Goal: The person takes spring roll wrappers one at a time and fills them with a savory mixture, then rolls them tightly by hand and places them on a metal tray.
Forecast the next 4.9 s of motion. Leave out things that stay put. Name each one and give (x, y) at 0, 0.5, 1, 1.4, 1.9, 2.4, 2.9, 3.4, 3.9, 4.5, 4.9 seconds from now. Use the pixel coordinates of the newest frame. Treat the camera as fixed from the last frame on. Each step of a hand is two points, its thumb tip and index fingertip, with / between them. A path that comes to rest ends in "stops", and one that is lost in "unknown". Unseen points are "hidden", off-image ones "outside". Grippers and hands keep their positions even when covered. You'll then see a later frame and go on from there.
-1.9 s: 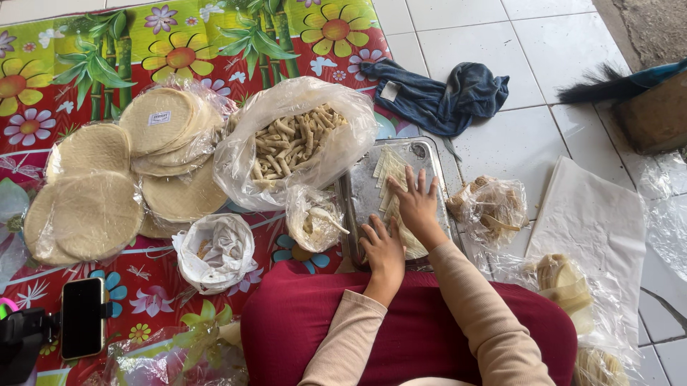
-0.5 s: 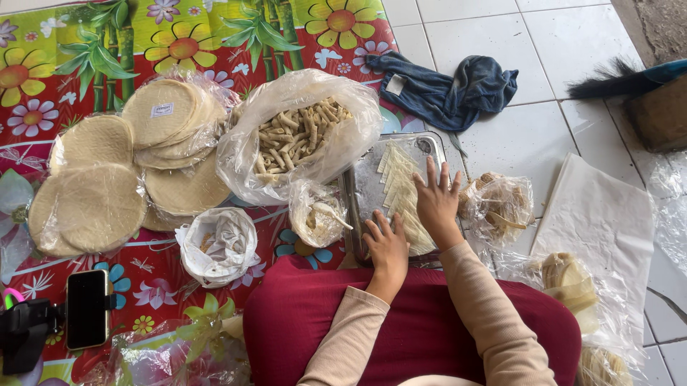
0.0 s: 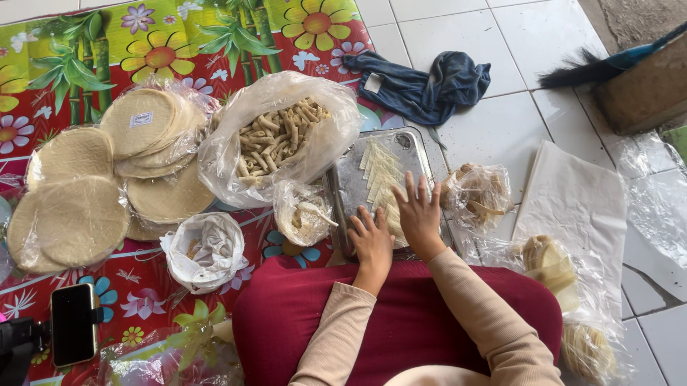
right hand: (406, 206)/(397, 187) (411, 229)/(392, 209) (411, 240)/(397, 205) (408, 245)/(395, 209) (404, 237)/(393, 209) (397, 232)/(386, 207) (398, 240)/(384, 203) (388, 231)/(399, 194) (397, 232)/(398, 199) (394, 230)/(394, 203) (405, 242)/(402, 209)

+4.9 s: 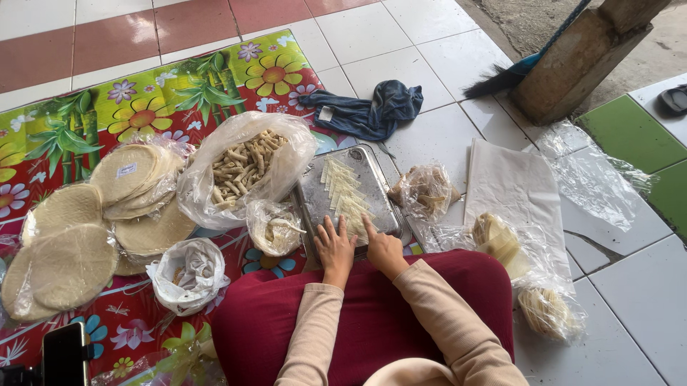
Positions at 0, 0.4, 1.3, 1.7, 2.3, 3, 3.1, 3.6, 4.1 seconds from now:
small wooden spoon: hidden hidden hidden (434, 194) (440, 190) (367, 224) (365, 225) (364, 227) (430, 203)
left hand: (357, 236)/(340, 214) (357, 236)/(340, 215) (358, 238)/(353, 231) (356, 238)/(346, 235) (348, 246)/(338, 238) (347, 239)/(342, 231) (347, 237)/(343, 230) (348, 238)/(344, 234) (357, 238)/(356, 231)
right hand: (374, 247)/(366, 217) (377, 236)/(368, 205) (437, 203)/(441, 195) (440, 192)/(436, 194) (461, 190)/(457, 189) (376, 228)/(370, 222) (376, 230)/(368, 224) (375, 231)/(369, 224) (437, 205)/(435, 199)

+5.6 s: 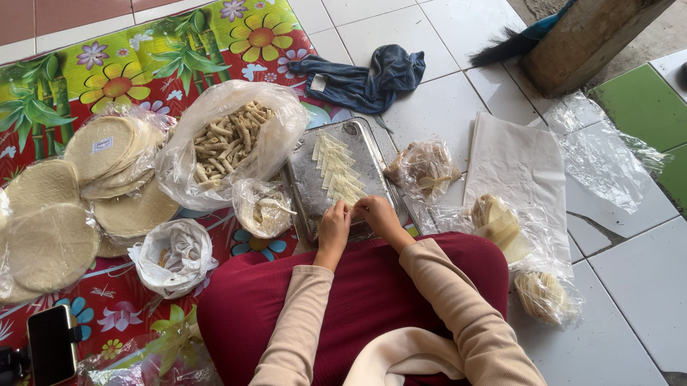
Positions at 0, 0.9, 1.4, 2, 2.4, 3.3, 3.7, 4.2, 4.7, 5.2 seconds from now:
pale triangular spring roll wrapper: (352, 216) (351, 207) (353, 207) (353, 205) (351, 201) (350, 197) (338, 192) hidden hidden hidden
left hand: (349, 212)/(345, 210) (345, 208)/(345, 204) (351, 209)/(347, 207) (345, 209)/(347, 205) (345, 207)/(347, 203) (350, 202)/(348, 195) (348, 196)/(344, 192) (265, 159)/(243, 151) (342, 224)/(330, 216) (344, 219)/(335, 215)
right hand: (357, 209)/(357, 207) (354, 208)/(358, 208) (355, 207)/(357, 206) (355, 207)/(355, 204) (355, 205)/(355, 203) (356, 198)/(357, 196) (384, 174)/(384, 169) (440, 183)/(443, 179) (441, 179)/(437, 178) (442, 177)/(441, 176)

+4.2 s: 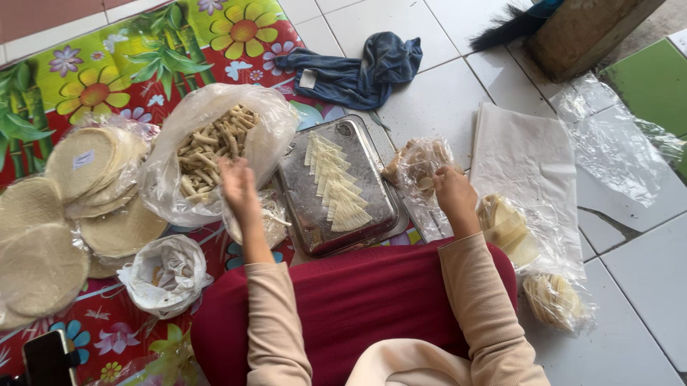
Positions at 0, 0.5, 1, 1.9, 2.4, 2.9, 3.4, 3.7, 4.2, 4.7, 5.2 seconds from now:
small wooden spoon: (432, 181) (433, 177) (429, 171) (445, 172) (361, 202) (359, 205) (437, 177) hidden hidden hidden hidden
left hand: (246, 165)/(223, 156) (335, 223)/(322, 216) (337, 219)/(327, 215) (337, 220)/(326, 211) (338, 222)/(325, 213) (336, 216)/(326, 218) (344, 213)/(337, 211) stops
right hand: (436, 177)/(439, 172) (438, 171)/(434, 170) (439, 169)/(437, 168) (464, 175)/(455, 171) (380, 196)/(372, 194) (378, 207)/(369, 199) (452, 174)/(448, 173) (419, 182)/(429, 165) (359, 215)/(369, 211) (357, 216)/(364, 210) (364, 213)/(365, 209)

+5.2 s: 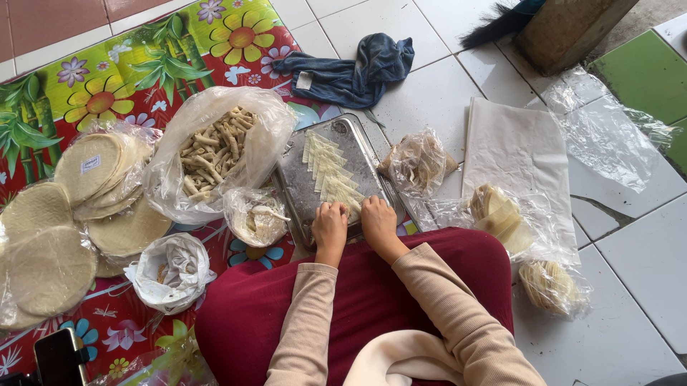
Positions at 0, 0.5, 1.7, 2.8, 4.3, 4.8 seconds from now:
pale triangular spring roll wrapper: (354, 214) (347, 214) (349, 211) (343, 205) (343, 196) (341, 195)
left hand: (345, 215)/(342, 209) (344, 219)/(342, 210) (345, 215)/(341, 209) (342, 211)/(338, 208) (339, 204)/(340, 204) (336, 202)/(337, 200)
right hand: (366, 210)/(367, 207) (348, 214)/(349, 203) (355, 218)/(357, 204) (346, 208)/(347, 207) (353, 207)/(348, 202) (347, 203)/(344, 194)

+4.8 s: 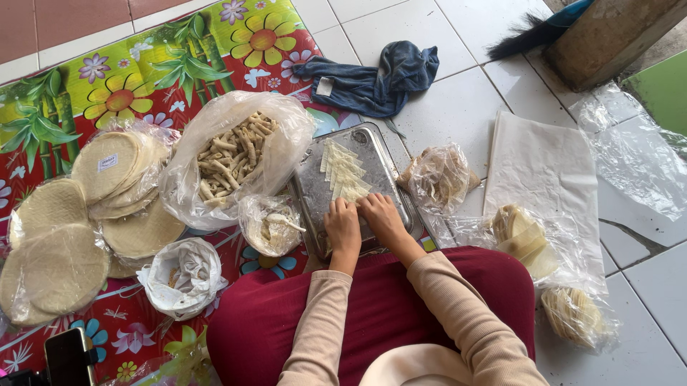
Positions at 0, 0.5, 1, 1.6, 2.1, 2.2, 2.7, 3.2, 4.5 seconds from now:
pale triangular spring roll wrapper: (356, 204) (355, 201) (360, 201) (336, 194) hidden hidden hidden hidden hidden
left hand: (351, 209)/(352, 208) (351, 208)/(350, 204) (358, 206)/(355, 194) (352, 194)/(349, 190) (286, 180)/(281, 175) (329, 181)/(330, 176) (411, 180)/(402, 172) (393, 181)/(383, 174) (343, 220)/(339, 220)
right hand: (362, 211)/(359, 202) (360, 208)/(359, 201) (400, 180)/(406, 165) (442, 197)/(451, 177) (426, 204)/(430, 201) (447, 186)/(446, 186) (440, 177)/(438, 177) (439, 171)/(435, 165) (383, 210)/(379, 202)

